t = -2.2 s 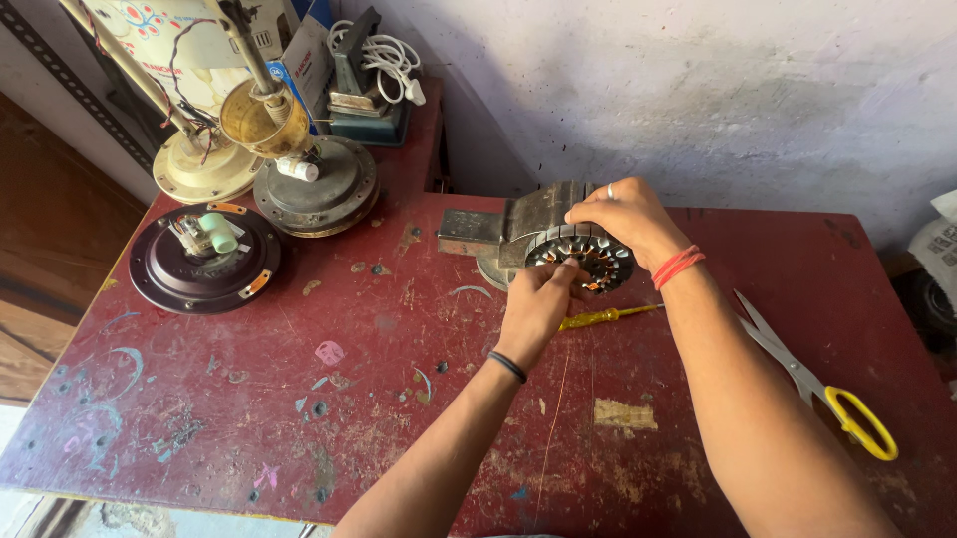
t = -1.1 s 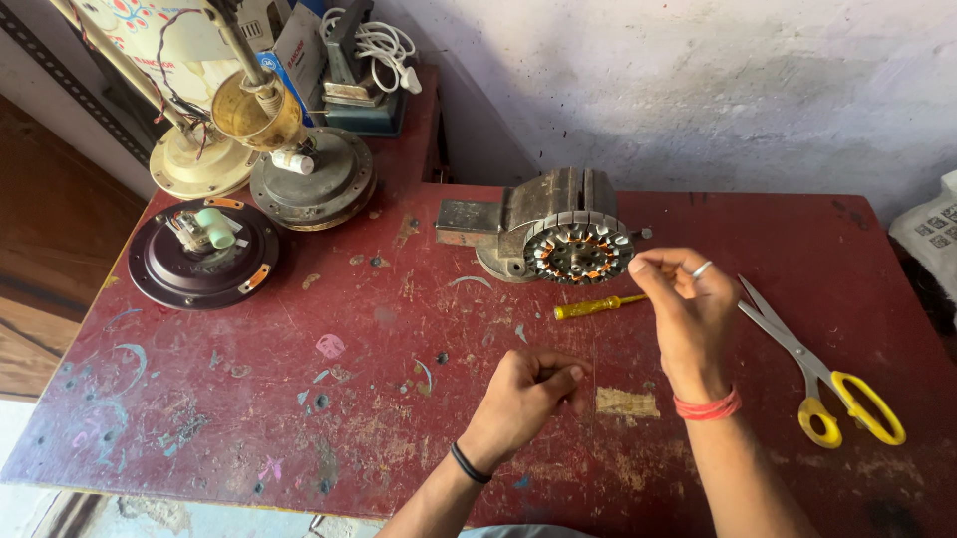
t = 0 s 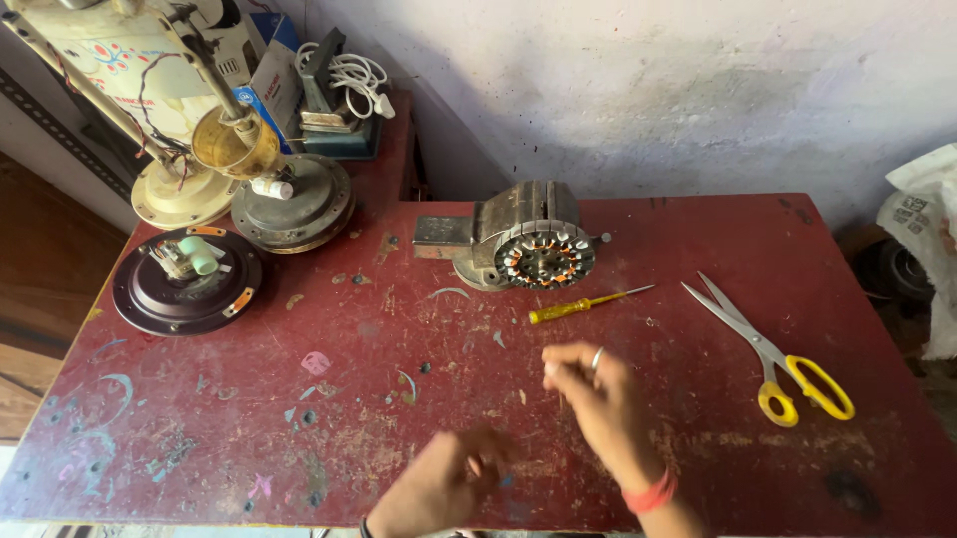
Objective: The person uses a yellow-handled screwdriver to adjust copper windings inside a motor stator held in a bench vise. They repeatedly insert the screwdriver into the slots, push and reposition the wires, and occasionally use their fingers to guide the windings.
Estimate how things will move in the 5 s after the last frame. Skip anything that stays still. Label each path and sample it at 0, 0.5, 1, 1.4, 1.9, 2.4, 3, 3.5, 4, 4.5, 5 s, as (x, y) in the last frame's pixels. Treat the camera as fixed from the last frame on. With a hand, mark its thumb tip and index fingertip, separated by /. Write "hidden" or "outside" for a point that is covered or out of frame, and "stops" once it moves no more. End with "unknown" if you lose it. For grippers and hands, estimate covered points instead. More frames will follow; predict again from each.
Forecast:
thin copper wire strand: (544, 381) (530, 370) (569, 369) (536, 346) (555, 333) (558, 276) (549, 328) (555, 325) (546, 342) (548, 349) (546, 356)
left hand: (491, 459)/(517, 453) (532, 268)/(547, 268) (560, 469)/(578, 458) (503, 437)/(523, 422) (547, 286)/(549, 276) (532, 257)/(542, 266) (538, 265)/(549, 279) (549, 301)/(560, 309) (548, 347)/(557, 368) (550, 370)/(558, 387) (553, 380)/(564, 395)
right hand: (551, 370)/(544, 360) (552, 502)/(539, 491) (585, 334)/(568, 339) (548, 321)/(542, 314) (564, 356)/(555, 353) (550, 209)/(550, 206) (546, 206)/(547, 208) (540, 218)/(549, 221) (541, 242)/(542, 203) (512, 257)/(529, 203) (523, 253)/(529, 208)

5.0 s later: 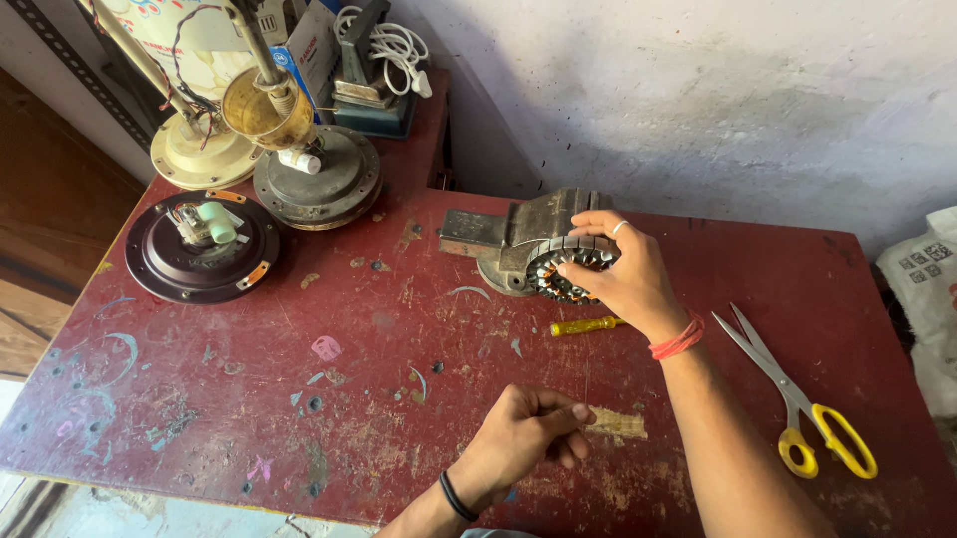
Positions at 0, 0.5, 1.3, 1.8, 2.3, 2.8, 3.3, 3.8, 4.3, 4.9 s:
thin copper wire strand: (577, 381) (590, 360) (584, 374) (590, 383) (576, 372) (584, 373) (581, 352) (594, 318) (574, 349) (566, 379)
left hand: (583, 408)/(591, 424) (590, 329)/(601, 336) (571, 346)/(592, 358) (563, 458)/(574, 468) (504, 447)/(557, 413) (581, 295)/(586, 277) (590, 302)/(592, 284) (567, 264)/(571, 272) (573, 258)/(573, 268) (575, 280)/(569, 291)
right hand: (565, 269)/(577, 223) (567, 265)/(579, 238) (566, 273)/(581, 242) (615, 288)/(617, 277) (584, 371)/(578, 360) (596, 412)/(582, 405) (589, 363)/(579, 366) (607, 243)/(607, 238) (588, 229)/(587, 228) (577, 230)/(580, 234)

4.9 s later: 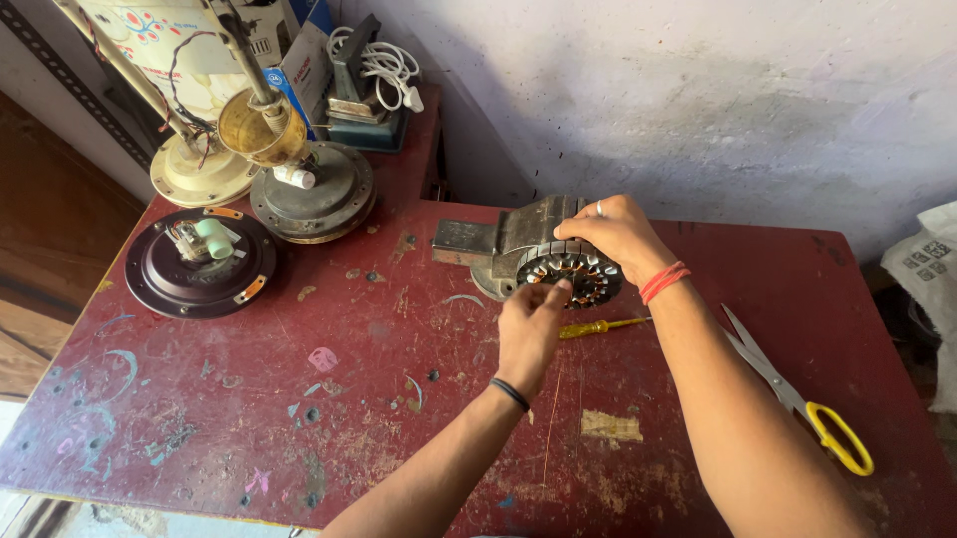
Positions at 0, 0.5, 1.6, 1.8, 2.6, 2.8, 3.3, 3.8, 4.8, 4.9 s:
thin copper wire strand: (556, 381) (572, 351) (574, 370) (578, 387) (576, 396) (579, 395) (584, 330) (565, 334) (561, 359) (560, 359)
left hand: (562, 283)/(558, 294) (576, 334)/(593, 350) (561, 439)/(581, 451) (561, 501)/(583, 508) (502, 376)/(515, 341) (553, 314)/(571, 271) (563, 274)/(566, 274) (559, 266)/(556, 271) stops
right hand: (562, 234)/(566, 238) (568, 228)/(572, 235) (583, 310)/(577, 301) (575, 309)/(567, 299) (567, 341)/(560, 338) (568, 354)/(564, 356) (597, 261)/(590, 259) (582, 228)/(584, 229) (568, 226)/(565, 233) (568, 228)/(568, 235)

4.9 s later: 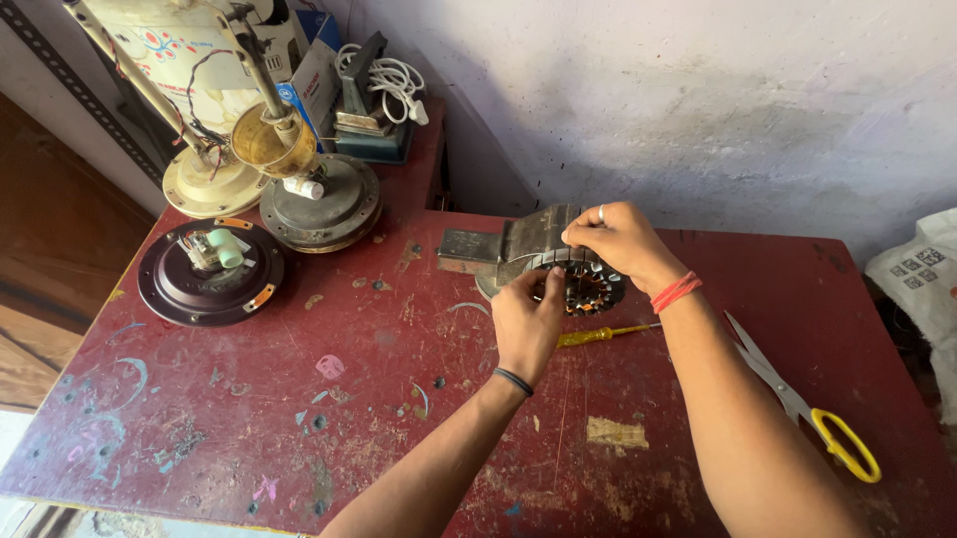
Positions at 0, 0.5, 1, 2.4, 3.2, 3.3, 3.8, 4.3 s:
thin copper wire strand: (564, 366) (567, 387) (571, 393) (596, 360) (572, 384) (568, 393) (585, 398) (591, 367)
left hand: (556, 270)/(552, 279) (559, 263)/(563, 288) (586, 290)/(580, 306) (581, 397)/(602, 396) (522, 370)/(542, 325) (534, 310)/(537, 254) (566, 275)/(565, 240) (568, 273)/(571, 239)
right hand: (570, 236)/(570, 243) (569, 238)/(569, 229) (568, 241)/(571, 229) (623, 274)/(624, 270) (575, 391)/(571, 385) (565, 432)/(561, 424) (582, 462)/(576, 448) (636, 330)/(638, 305)

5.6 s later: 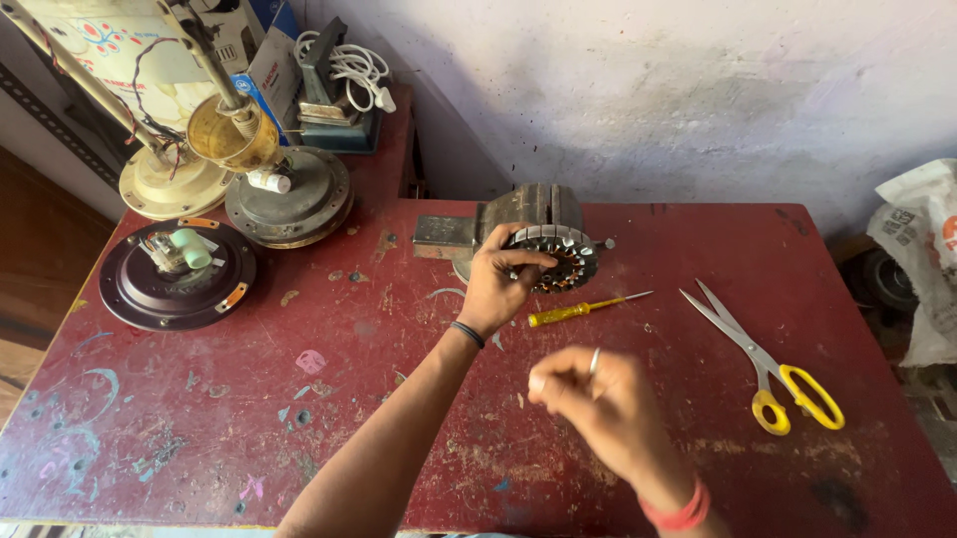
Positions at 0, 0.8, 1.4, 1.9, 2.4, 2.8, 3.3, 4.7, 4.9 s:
thin copper wire strand: (538, 366) (557, 295) (560, 291) (563, 294) (568, 281) (572, 294) (549, 313) (583, 358) (583, 358)
left hand: (541, 271)/(555, 257) (540, 251)/(525, 239) (547, 247)/(538, 212) (555, 253)/(550, 200) (521, 262)/(551, 205) (546, 252)/(552, 208) (533, 271)/(554, 217) (536, 254)/(537, 230) (538, 259)/(539, 229)
right hand: (540, 380)/(532, 384) (561, 208)/(561, 211) (555, 207)/(556, 208) (565, 217)/(564, 217) (570, 219)/(570, 218) (580, 264)/(581, 266) (542, 311)/(535, 309) (588, 401)/(576, 397) (588, 404)/(578, 401)

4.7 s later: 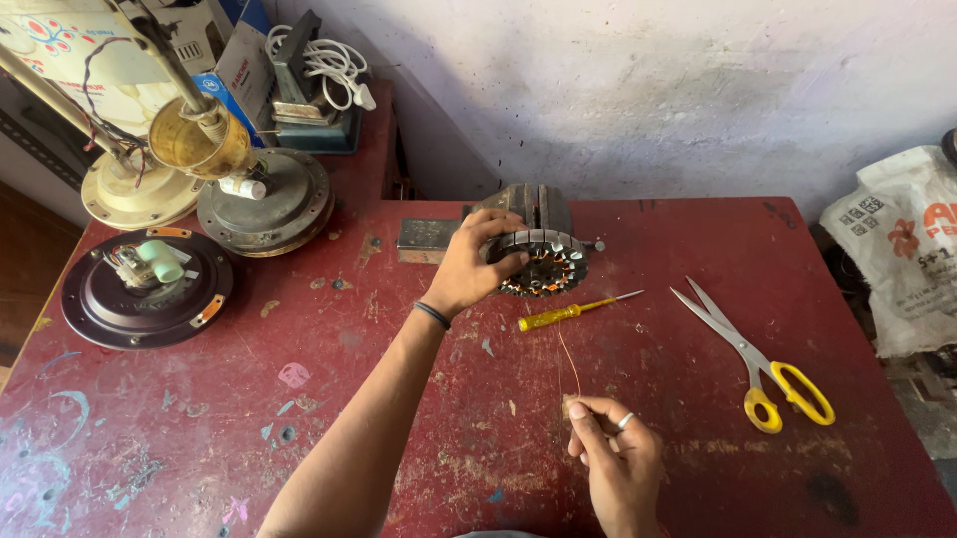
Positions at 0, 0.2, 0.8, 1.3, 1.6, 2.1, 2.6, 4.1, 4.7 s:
yellow-handled screwdriver: (571, 311) (571, 311) (571, 311) (571, 311) (571, 311) (571, 311) (571, 311) (585, 215) (544, 203)
thin copper wire strand: (571, 363) (571, 364) (563, 360) (553, 289) (553, 294) (529, 328) hidden hidden hidden
right hand: (578, 410)/(565, 404) (578, 413)/(567, 409) (570, 328)/(555, 321) (555, 266)/(551, 270) (560, 290)/(553, 290) (536, 361)/(530, 366) (583, 356)/(568, 356) (557, 237)/(554, 233) (543, 234)/(533, 231)

